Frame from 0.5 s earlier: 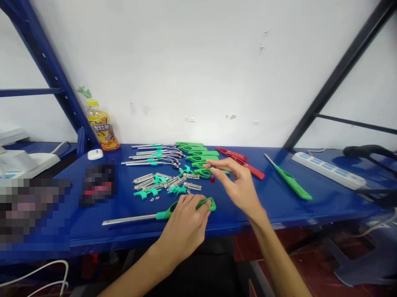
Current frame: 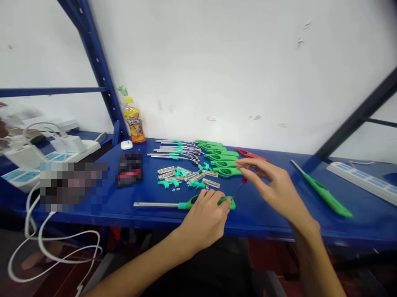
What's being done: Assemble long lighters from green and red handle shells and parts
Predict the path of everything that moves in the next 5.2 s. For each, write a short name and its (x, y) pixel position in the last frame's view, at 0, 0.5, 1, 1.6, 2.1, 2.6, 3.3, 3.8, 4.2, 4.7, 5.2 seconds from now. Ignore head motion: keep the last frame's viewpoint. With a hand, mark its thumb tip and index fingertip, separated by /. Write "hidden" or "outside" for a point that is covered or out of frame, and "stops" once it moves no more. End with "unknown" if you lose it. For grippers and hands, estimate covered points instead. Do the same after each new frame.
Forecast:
green long lighter: (191, 204) (192, 203) (191, 205) (188, 215) (188, 208) (189, 209) (198, 187) (204, 183) (214, 182) (216, 178) (211, 172)
small screwdriver: (243, 181) (241, 182) (241, 183) (257, 176) (244, 182) stops
left hand: (227, 209)/(230, 204) (228, 212)/(230, 205) (227, 210)/(227, 208) (212, 221)/(229, 203) (203, 219)/(230, 207) (208, 222)/(235, 212) (192, 213)/(225, 223) (186, 213)/(216, 214) (203, 189)/(218, 170) (215, 229)/(216, 162) (215, 220)/(208, 158)
right hand: (239, 169)/(234, 163) (244, 171)/(240, 166) (242, 175)/(238, 175) (260, 172)/(265, 174) (245, 178)/(250, 182) (248, 167)/(255, 185) (225, 173)/(200, 179) (221, 177)/(198, 175) unknown

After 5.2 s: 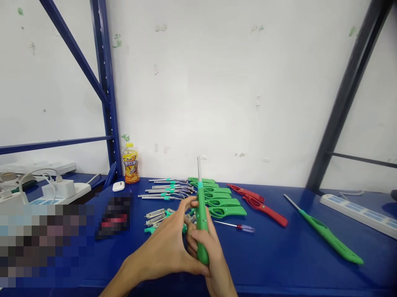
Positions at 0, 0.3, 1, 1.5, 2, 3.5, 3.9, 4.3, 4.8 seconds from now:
green long lighter: (202, 214) (201, 214) (209, 214) (210, 214) (212, 215) hidden (310, 235) (308, 239) (294, 211)
left hand: (208, 280)/(198, 199) (212, 280)/(204, 203) (220, 283)/(205, 205) (219, 279)/(205, 206) (218, 277)/(208, 206) (220, 261)/(219, 273) (220, 261)/(217, 273) (219, 260)/(217, 272) (221, 265)/(219, 271)
right hand: (190, 227)/(195, 204) (193, 230)/(198, 204) (200, 228)/(205, 209) (201, 226)/(206, 209) (203, 227)/(206, 208) unknown

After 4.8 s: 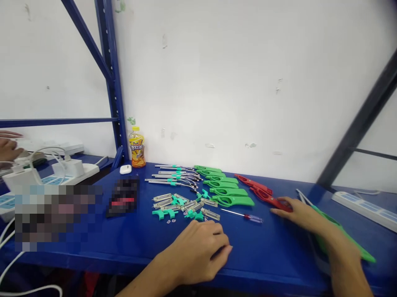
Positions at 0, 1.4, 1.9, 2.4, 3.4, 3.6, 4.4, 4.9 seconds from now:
metal nozzle tube with teal collar and wires: hidden hidden (175, 179) (176, 178) (175, 174) (173, 168) stops
left hand: (227, 249)/(225, 255) (177, 186)/(176, 180) (180, 183)/(180, 176) (181, 182)/(181, 175) (181, 180)/(181, 171) (179, 177)/(179, 169) (182, 179)/(182, 172) (183, 179)/(183, 172)

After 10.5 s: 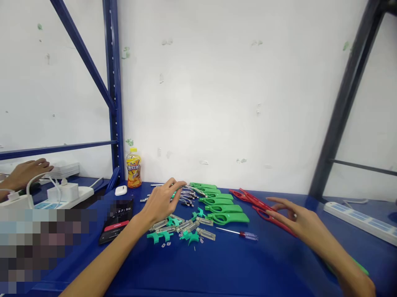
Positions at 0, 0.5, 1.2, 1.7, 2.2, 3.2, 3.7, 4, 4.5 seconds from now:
red handle shell: (277, 221) (212, 281) (210, 279) (209, 276) (209, 276) stops
metal nozzle tube with teal collar and wires: (173, 195) (172, 214) (171, 256) (171, 256) (168, 253) (168, 262) stops
right hand: (269, 211)/(267, 202) (214, 296)/(213, 279) (215, 285)/(211, 277) (215, 282)/(211, 275) (215, 282)/(211, 275) (216, 280)/(211, 275) (217, 281)/(212, 275) (217, 279)/(216, 274) (216, 278)/(216, 276)

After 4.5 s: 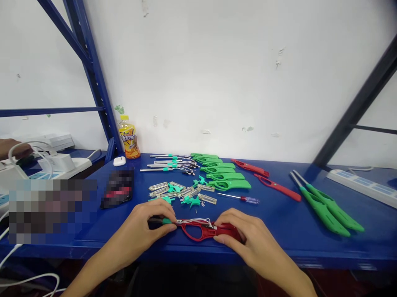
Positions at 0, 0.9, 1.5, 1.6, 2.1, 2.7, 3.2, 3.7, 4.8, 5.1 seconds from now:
metal nozzle tube with teal collar and wires: (167, 221) (168, 220) (167, 220) (166, 220) (166, 219) (166, 218) (167, 217) (169, 219) (185, 218) (185, 218)
left hand: (176, 223)/(177, 225) (178, 222)/(181, 224) (177, 222)/(180, 225) (177, 222)/(180, 226) (175, 220)/(180, 225) (175, 219)/(179, 226) (177, 218)/(180, 226) (178, 217)/(185, 217) (190, 198)/(196, 196) (194, 206)/(197, 206)
right hand: (215, 234)/(215, 233) (217, 231)/(221, 232) (217, 226)/(213, 223) (218, 225)/(212, 225) (218, 223)/(212, 223) (216, 222)/(210, 225) (220, 219)/(214, 222) (215, 226)/(211, 230) (213, 228)/(210, 228) (214, 229)/(213, 231)

